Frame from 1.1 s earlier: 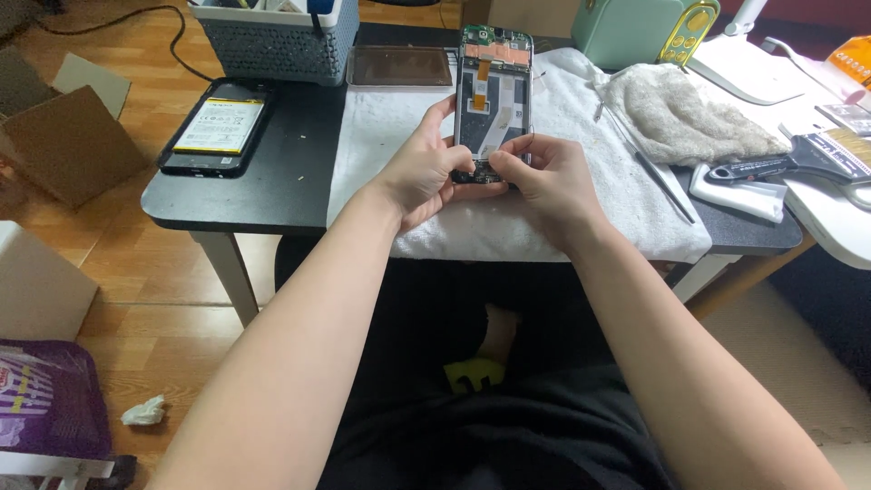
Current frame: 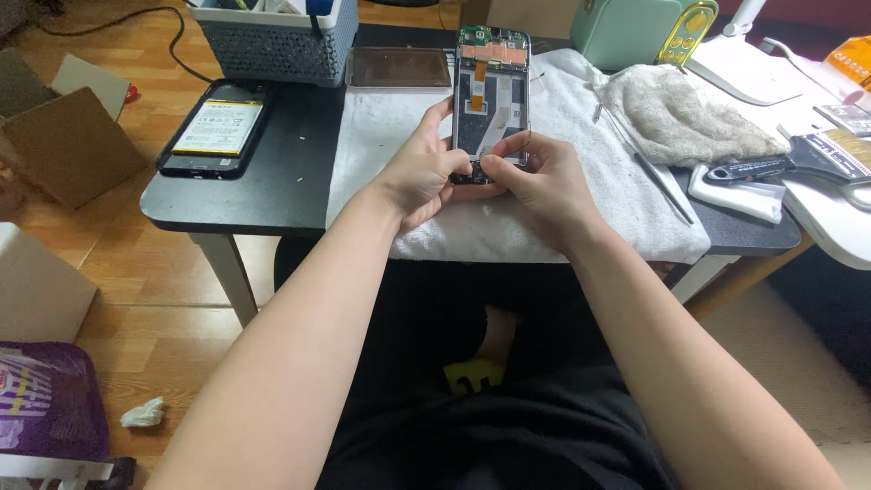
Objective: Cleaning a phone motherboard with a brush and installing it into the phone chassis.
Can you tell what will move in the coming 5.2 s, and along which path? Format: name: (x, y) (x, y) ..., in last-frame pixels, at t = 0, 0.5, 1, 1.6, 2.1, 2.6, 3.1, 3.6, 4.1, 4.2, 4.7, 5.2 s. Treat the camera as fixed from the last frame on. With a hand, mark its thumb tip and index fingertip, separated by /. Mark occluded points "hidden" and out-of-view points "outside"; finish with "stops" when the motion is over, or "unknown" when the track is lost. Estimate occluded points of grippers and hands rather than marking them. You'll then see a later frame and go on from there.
left hand: (468, 167)/(462, 93) (469, 169)/(462, 91) (471, 160)/(468, 94) (466, 162)/(468, 95) (472, 161)/(470, 92) (469, 166)/(461, 91) (470, 162)/(463, 91) (469, 163)/(462, 91) (470, 168)/(466, 91) (472, 167)/(466, 86) (477, 160)/(481, 93) (478, 162)/(478, 94)

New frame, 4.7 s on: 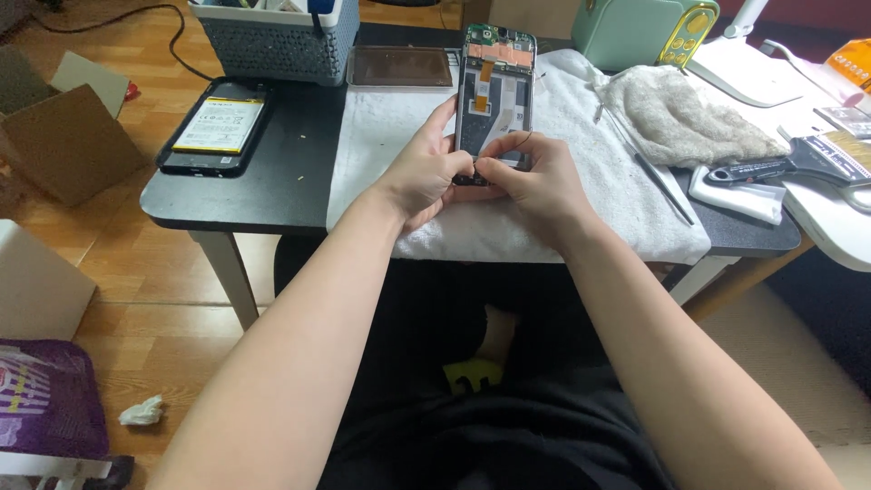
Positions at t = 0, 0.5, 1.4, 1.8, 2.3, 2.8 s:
left hand: (478, 160)/(483, 93) (479, 162)/(479, 93) (475, 164)/(474, 93) (472, 163)/(478, 90) (473, 168)/(460, 91) (474, 166)/(475, 92)
right hand: (479, 162)/(482, 163) (479, 164)/(482, 165) (479, 164)/(481, 166) (495, 144)/(526, 136) (488, 160)/(494, 153) (491, 159)/(495, 164)

